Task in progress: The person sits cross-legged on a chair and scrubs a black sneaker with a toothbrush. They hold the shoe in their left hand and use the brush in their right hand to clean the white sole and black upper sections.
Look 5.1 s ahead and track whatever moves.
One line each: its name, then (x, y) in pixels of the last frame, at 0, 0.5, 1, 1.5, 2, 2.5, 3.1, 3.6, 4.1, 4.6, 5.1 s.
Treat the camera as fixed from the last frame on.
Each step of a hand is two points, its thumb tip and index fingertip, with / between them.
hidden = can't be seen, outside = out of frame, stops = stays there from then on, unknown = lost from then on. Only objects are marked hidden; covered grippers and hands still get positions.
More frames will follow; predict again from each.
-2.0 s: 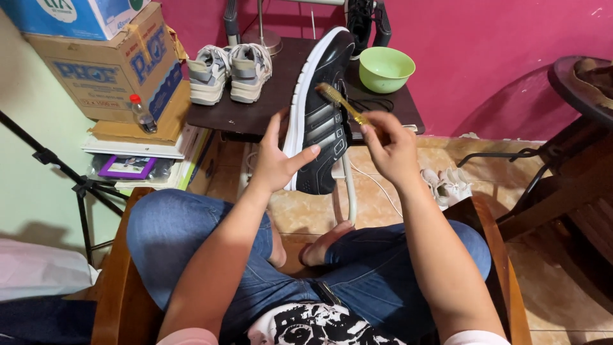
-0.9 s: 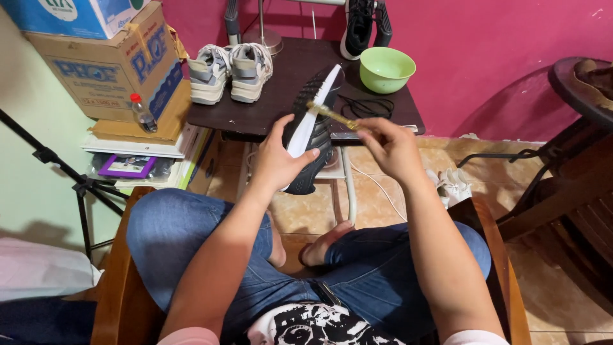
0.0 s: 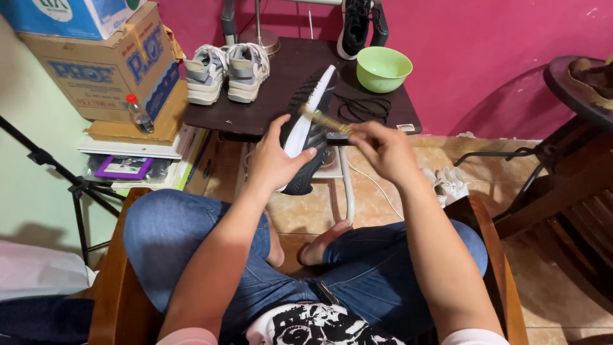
black sneaker with white sole and silver stripes: (307, 129) (308, 127) (314, 118) (313, 112) (303, 102) (288, 92) (280, 94) (275, 70) (276, 81) (287, 91) (290, 111)
yellow toothbrush: (334, 124) (333, 119) (343, 112) (338, 118) (368, 90) (387, 86) (388, 90) (380, 40) (387, 54) (399, 64) (379, 23)
left hand: (315, 152)/(288, 116) (315, 151)/(287, 115) (320, 144)/(288, 110) (318, 141)/(284, 106) (309, 137)/(271, 103) (293, 131)/(255, 104) (297, 123)/(251, 104) (293, 98)/(251, 92) (298, 104)/(258, 97) (298, 109)/(265, 109) (286, 134)/(268, 120)
right hand: (353, 141)/(349, 128) (352, 139)/(351, 126) (359, 132)/(359, 121) (351, 132)/(352, 125) (379, 114)/(382, 103) (398, 110)/(398, 99) (395, 118)/(396, 107) (388, 50)/(387, 44) (397, 56)/(394, 54) (415, 68)/(414, 65) (411, 53)/(406, 33)

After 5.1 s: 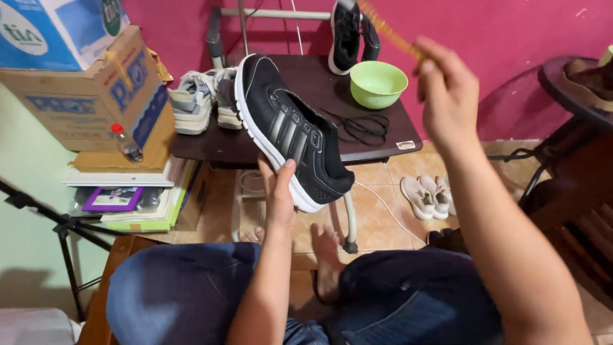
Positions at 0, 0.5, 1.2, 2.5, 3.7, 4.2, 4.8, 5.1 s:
black sneaker with white sole and silver stripes: (290, 134) (288, 134) (290, 135) (299, 144) (316, 154) (323, 162) stops
yellow toothbrush: (388, 32) (340, 139) (355, 137) (349, 154) (348, 166) (358, 168) (361, 165) (364, 161)
left hand: (288, 163)/(267, 145) (295, 171)/(252, 148) (290, 178)/(256, 148) (299, 183)/(269, 155) (317, 194)/(284, 153) (317, 199)/(295, 153) (321, 203)/(300, 156) (320, 204)/(300, 156)
right hand: (428, 64)/(420, 40) (392, 174)/(379, 155) (386, 158)/(380, 146) (375, 172)/(366, 160) (375, 175)/(366, 165) (391, 175)/(381, 166) stops

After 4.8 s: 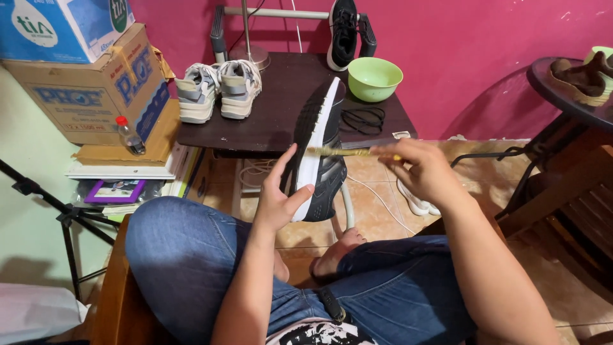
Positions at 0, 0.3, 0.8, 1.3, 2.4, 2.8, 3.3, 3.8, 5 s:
black sneaker with white sole and silver stripes: (317, 151) (318, 150) (316, 149) (314, 140) (299, 135) (306, 139) (312, 143) (315, 145) (322, 146)
yellow toothbrush: (352, 152) (355, 148) (345, 162) (348, 156) (360, 142) (367, 142) (371, 143) (364, 150) (374, 141)
left hand: (314, 187)/(295, 143) (313, 188)/(295, 143) (310, 184)/(292, 141) (302, 181)/(284, 140) (286, 186)/(264, 143) (288, 186)/(273, 144) (292, 186)/(282, 143) (296, 186)/(282, 143) (300, 179)/(290, 143)
right hand: (379, 162)/(369, 153) (378, 160)/(371, 149) (373, 170)/(366, 161) (374, 166)/(368, 156) (386, 157)/(379, 148) (392, 157)/(386, 144) (396, 158)/(391, 145) (391, 162)/(383, 150) (397, 149)/(391, 138)

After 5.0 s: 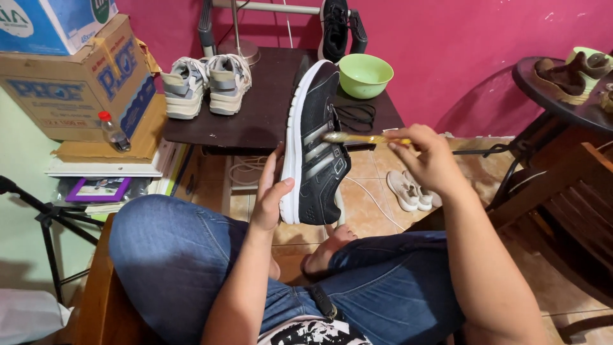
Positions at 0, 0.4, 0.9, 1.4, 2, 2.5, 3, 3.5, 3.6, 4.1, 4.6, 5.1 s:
black sneaker with white sole and silver stripes: (315, 144) (314, 146) (315, 151) (313, 150) (319, 148) (322, 152) (320, 148) (315, 142) (312, 139) (305, 138) (303, 137) (317, 148)
yellow toothbrush: (367, 139) (349, 149) (348, 138) (349, 134) (346, 148) (363, 126) (354, 150) (366, 136) (364, 138) (351, 153) (359, 143) (364, 142)
left hand: (293, 177)/(282, 141) (300, 180)/(284, 143) (309, 179)/(290, 143) (308, 179)/(289, 142) (307, 183)/(294, 144) (307, 185)/(296, 146) (306, 179)/(295, 143) (293, 180)/(284, 143) (287, 179)/(279, 143) (282, 183)/(276, 142) (278, 179)/(274, 140) (288, 183)/(290, 145)
right hand: (389, 147)/(384, 136) (377, 154)/(371, 147) (379, 144)/(371, 138) (379, 143)/(369, 135) (372, 147)/(369, 140) (384, 134)/(385, 126) (371, 150)/(372, 146) (385, 139)/(387, 132) (383, 141)/(386, 134) (370, 153)/(371, 148) (379, 146)/(379, 139) (383, 142)/(384, 134)

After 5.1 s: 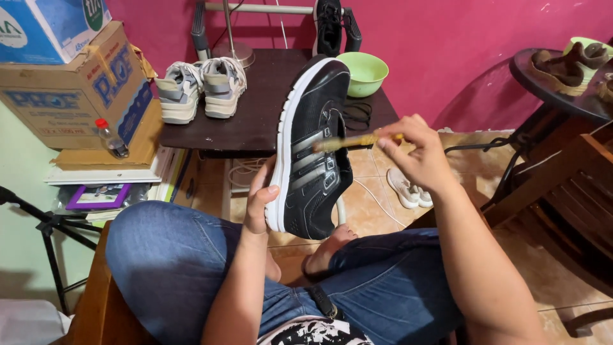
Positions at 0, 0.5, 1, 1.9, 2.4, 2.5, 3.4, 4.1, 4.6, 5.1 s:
black sneaker with white sole and silver stripes: (310, 149) (300, 141) (305, 142) (301, 140) (300, 140) (299, 140) (303, 140) (306, 141) (319, 150) (320, 156)
yellow toothbrush: (358, 141) (366, 141) (342, 161) (335, 166) (353, 144) (354, 146) (336, 167) (352, 147) (339, 155) (365, 121)
left hand: (282, 185)/(284, 147) (274, 182)/(269, 143) (283, 184)/(274, 143) (282, 182)/(270, 143) (279, 181)/(268, 144) (280, 181)/(267, 143) (287, 178)/(274, 141) (282, 183)/(275, 143) (303, 187)/(291, 146) (306, 188)/(295, 149)
right hand: (377, 140)/(378, 133) (387, 140)/(390, 132) (366, 155)/(365, 151) (355, 160)/(358, 156) (373, 144)/(376, 138) (373, 146)/(376, 141) (354, 161)/(357, 157) (372, 151)/(374, 142) (362, 152)/(365, 145) (385, 129)/(387, 121)

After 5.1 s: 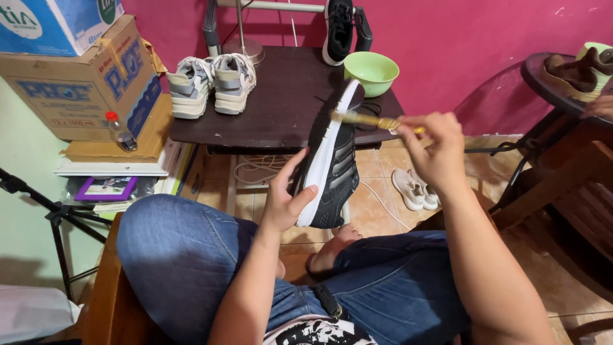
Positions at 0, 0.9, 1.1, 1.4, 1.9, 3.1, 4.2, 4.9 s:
black sneaker with white sole and silver stripes: (330, 155) (331, 155) (327, 154) (328, 155) (327, 156) (325, 151) (315, 141) (309, 142)
yellow toothbrush: (376, 122) (362, 137) (354, 148) (354, 149) (348, 166) (360, 138) (348, 156) (349, 149)
left hand: (315, 187)/(305, 147) (316, 184)/(304, 145) (318, 185)/(300, 145) (323, 189)/(305, 147) (321, 188)/(305, 148) (315, 181)/(297, 145) (302, 172)/(285, 141) (296, 173)/(284, 142)
right hand: (397, 130)/(400, 122) (382, 144)/(383, 136) (375, 152)/(377, 146) (378, 152)/(381, 147) (369, 165)/(372, 161) (383, 143)/(384, 136) (365, 159)/(366, 152) (367, 151)/(371, 150)

